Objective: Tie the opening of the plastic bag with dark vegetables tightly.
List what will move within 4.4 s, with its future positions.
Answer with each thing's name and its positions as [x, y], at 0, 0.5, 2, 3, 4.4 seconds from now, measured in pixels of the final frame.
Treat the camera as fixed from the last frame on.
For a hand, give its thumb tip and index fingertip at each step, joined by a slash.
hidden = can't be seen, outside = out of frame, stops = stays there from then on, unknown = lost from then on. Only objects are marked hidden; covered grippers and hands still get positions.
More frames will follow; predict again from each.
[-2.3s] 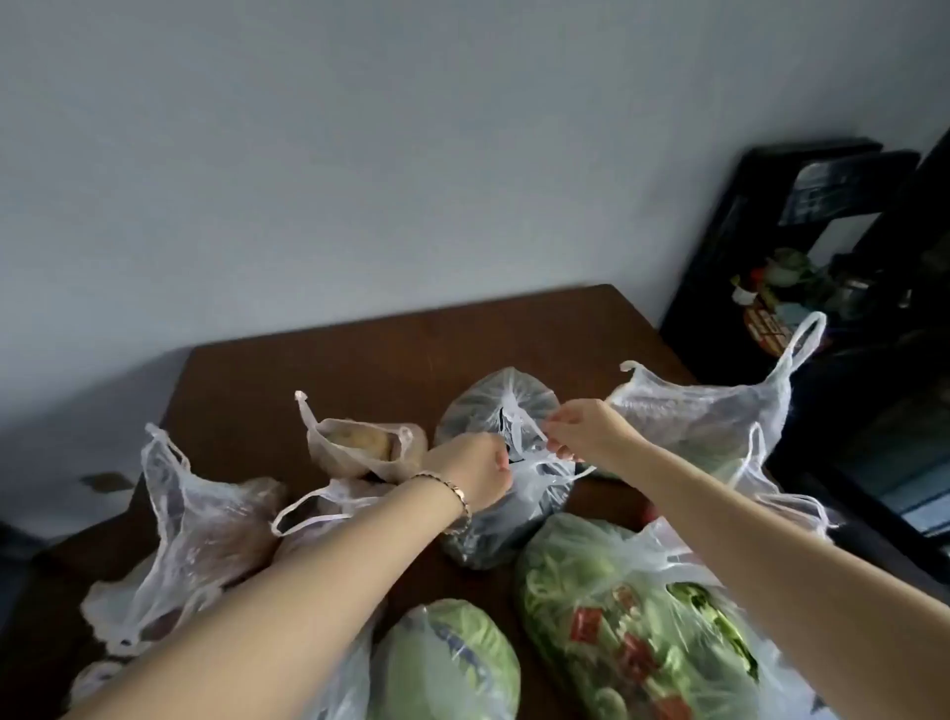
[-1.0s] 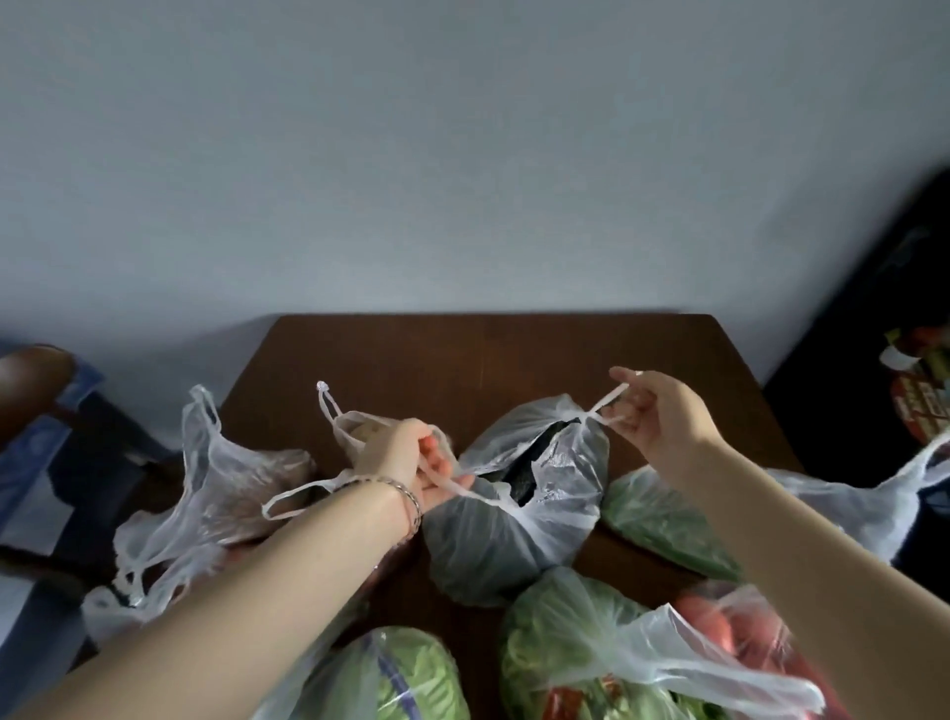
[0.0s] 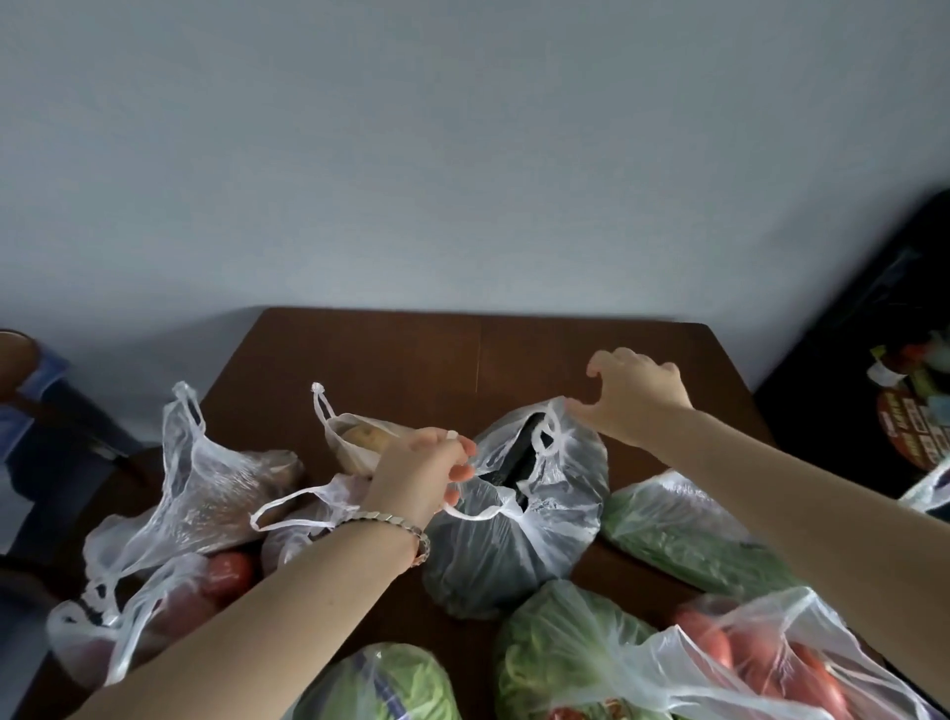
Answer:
left hand: [454, 454]/[470, 450] [450, 431]/[474, 423] [539, 460]/[531, 470] [440, 445]/[437, 474] [486, 439]/[503, 445]
right hand: [563, 398]/[589, 372] [577, 387]/[569, 394] [524, 444]/[522, 431] [614, 451]/[595, 456] [590, 420]/[593, 417]

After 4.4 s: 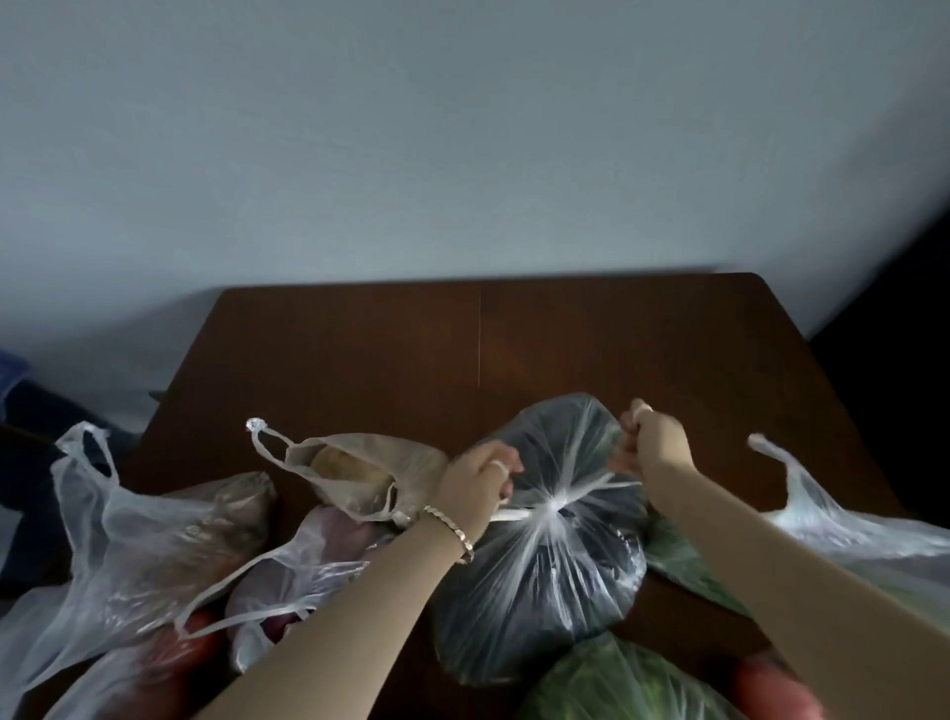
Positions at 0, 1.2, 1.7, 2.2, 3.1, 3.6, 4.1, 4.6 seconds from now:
plastic bag of dark vegetables: [543, 537] [549, 556] [549, 543] stops
left hand: [495, 463]/[517, 474] [551, 401]/[574, 424] [545, 481]/[545, 487] [543, 483]/[542, 496] [555, 489]/[546, 493] [553, 491]/[549, 489] [546, 498]/[548, 507] [486, 487]/[513, 489]
right hand: [629, 427]/[636, 430] [533, 497]/[554, 524] [555, 474]/[555, 494] [545, 471]/[545, 467] [556, 502]/[550, 495] [568, 519]/[551, 512] [561, 538]/[550, 524] [558, 534]/[567, 552]

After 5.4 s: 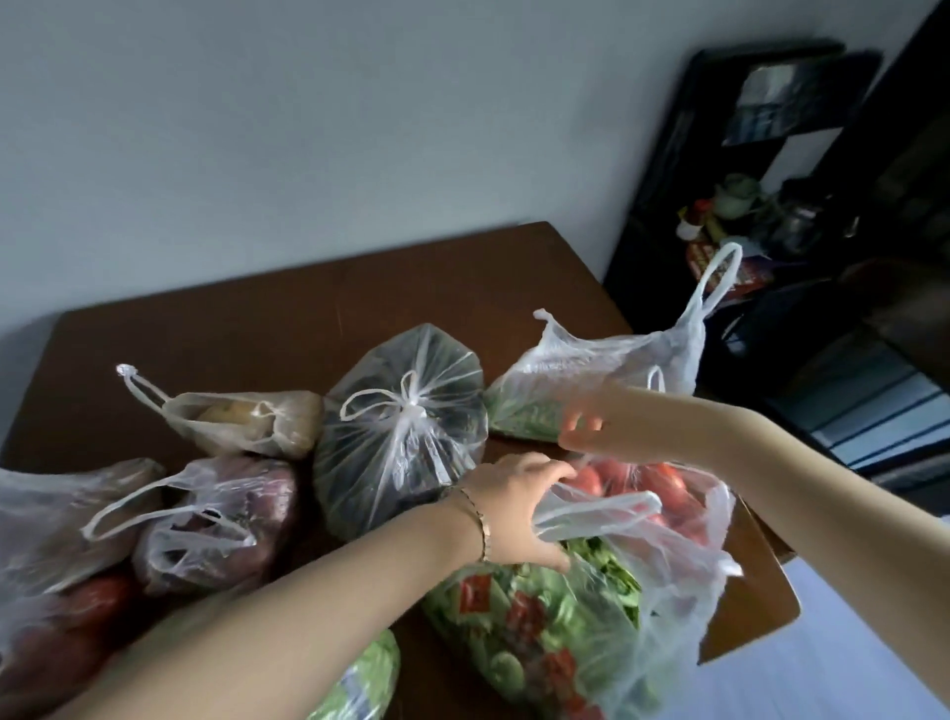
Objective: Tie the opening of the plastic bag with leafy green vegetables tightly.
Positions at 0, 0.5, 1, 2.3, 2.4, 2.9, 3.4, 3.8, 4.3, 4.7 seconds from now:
plastic bag of leafy greens with red print: [572, 612] [556, 594] [546, 586] [565, 611] stops
left hand: [565, 543]/[566, 472] [464, 352]/[461, 377] [374, 386]/[375, 373] [573, 463]/[551, 438] [573, 459]/[562, 437] [554, 461]/[539, 476] [578, 515]/[561, 517] [573, 487]/[562, 511] [544, 463]/[529, 479] [537, 460]/[532, 487]
right hand: [553, 438]/[554, 434] [639, 489]/[635, 493] [676, 414]/[654, 423] [564, 455]/[554, 461] [558, 461]/[548, 466] [580, 448]/[558, 471] [568, 456]/[574, 466] [566, 491]/[561, 483] [557, 521]/[555, 494] [569, 496]/[564, 494]

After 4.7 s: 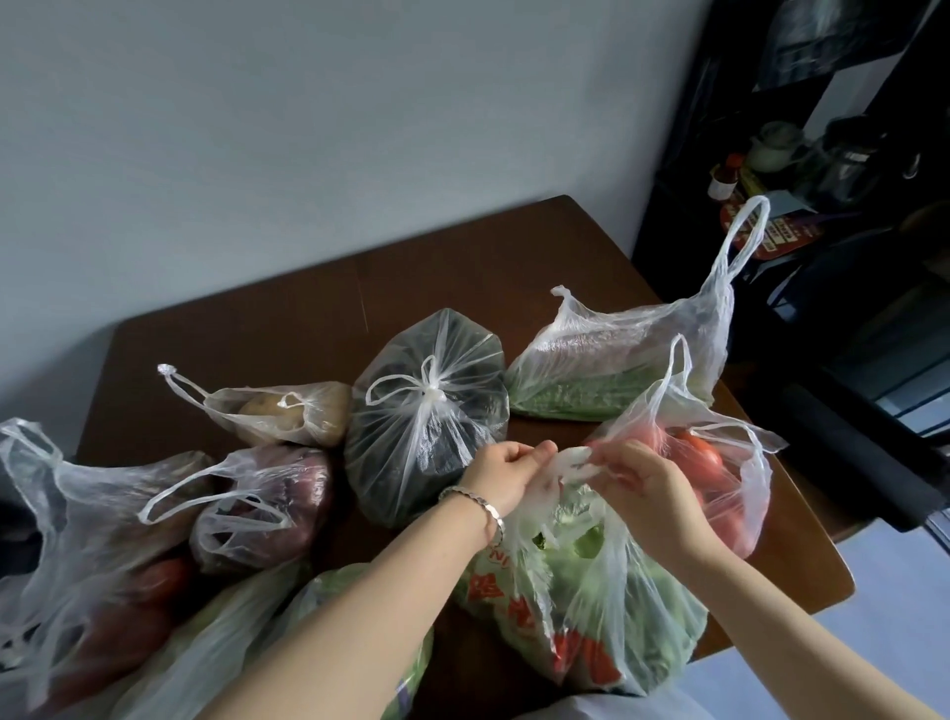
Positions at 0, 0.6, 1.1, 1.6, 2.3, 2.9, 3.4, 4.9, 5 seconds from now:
left hand: [551, 436]/[547, 463] [501, 482]/[485, 492] [507, 404]/[509, 431] [535, 478]/[552, 460] [523, 453]/[540, 452] [535, 468]/[569, 503] [515, 440]/[581, 487] [551, 518]/[548, 516] [557, 521]/[552, 520]
right hand: [584, 471]/[577, 468] [644, 513]/[669, 530] [620, 454]/[614, 471] [584, 529]/[576, 495] [606, 474]/[564, 486] [626, 445]/[637, 479] [559, 530]/[576, 565] [542, 511]/[560, 483] [551, 530]/[546, 493]

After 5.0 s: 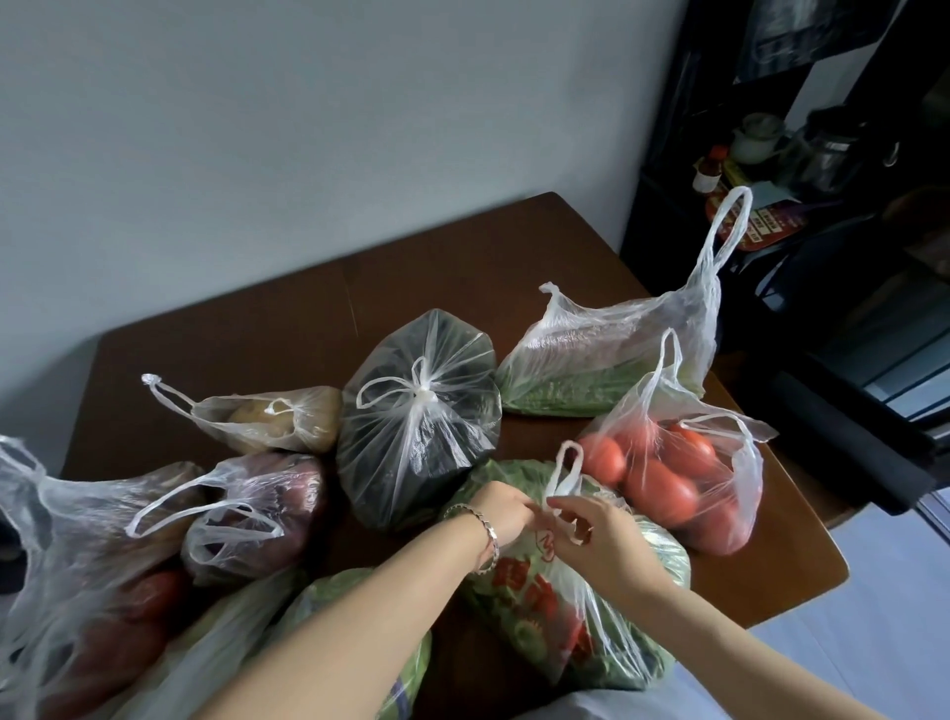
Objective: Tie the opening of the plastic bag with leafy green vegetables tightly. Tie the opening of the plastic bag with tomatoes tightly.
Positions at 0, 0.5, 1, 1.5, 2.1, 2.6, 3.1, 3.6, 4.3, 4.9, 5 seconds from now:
plastic bag of leafy greens with red print: [570, 582] [569, 583] [569, 581] [569, 580] [566, 577] [562, 578] [569, 576] [576, 562] stops
plastic bag of tomatoes: [671, 474] [671, 474] [671, 474] [671, 474] [671, 474] [671, 474] [671, 474] [677, 467] [725, 451] [732, 436] [733, 434]
left hand: [553, 519]/[548, 518] [540, 526]/[543, 539] [566, 513]/[553, 513] [557, 508]/[553, 506] [555, 504]/[551, 505] [560, 514]/[554, 519] [535, 475]/[532, 493] [662, 389]/[649, 363] [642, 350]/[654, 358] [717, 352]/[720, 361] [729, 348]/[741, 364]
right hand: [546, 528]/[540, 491] [545, 529]/[557, 527] [546, 527]/[551, 495] [570, 550]/[575, 527] [561, 535]/[561, 511] [556, 518]/[569, 529] [578, 486]/[583, 493] [712, 401]/[721, 422] [774, 399]/[809, 391] [777, 366]/[787, 367] [766, 362]/[780, 339]

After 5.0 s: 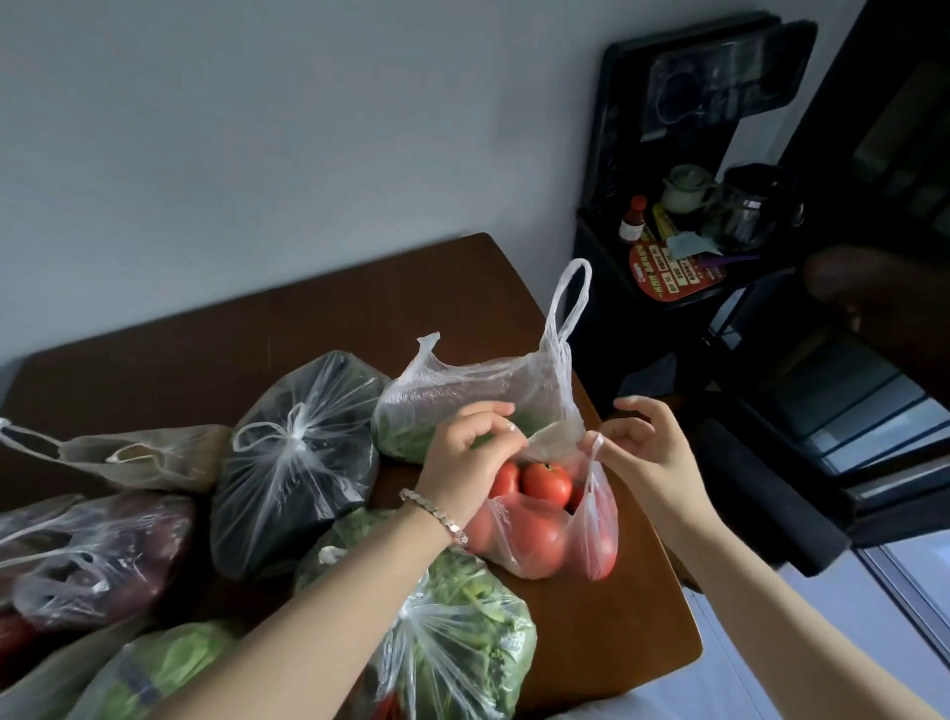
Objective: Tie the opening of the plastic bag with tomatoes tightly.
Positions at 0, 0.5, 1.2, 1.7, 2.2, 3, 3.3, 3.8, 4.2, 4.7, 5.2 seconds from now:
plastic bag of tomatoes: [539, 514] [553, 528] [549, 531] [549, 525] [549, 527] [535, 517] [537, 519] [548, 526] stops
left hand: [528, 429]/[535, 446] [552, 469]/[569, 455] [553, 473]/[546, 461] [551, 469]/[564, 471] [535, 452]/[536, 461] [455, 464]/[449, 471] [455, 453]/[455, 469] [498, 434]/[538, 475] [499, 443]/[525, 476] [526, 466]/[536, 440] [522, 494]/[523, 493]
right hand: [583, 439]/[601, 416] [596, 465]/[583, 478] [543, 465]/[535, 490] [558, 458]/[541, 466] [540, 477]/[529, 465] [594, 490]/[591, 512] [604, 481]/[598, 502] [549, 470]/[540, 454] [533, 479]/[522, 488] [518, 492]/[521, 516] [535, 479]/[532, 497]

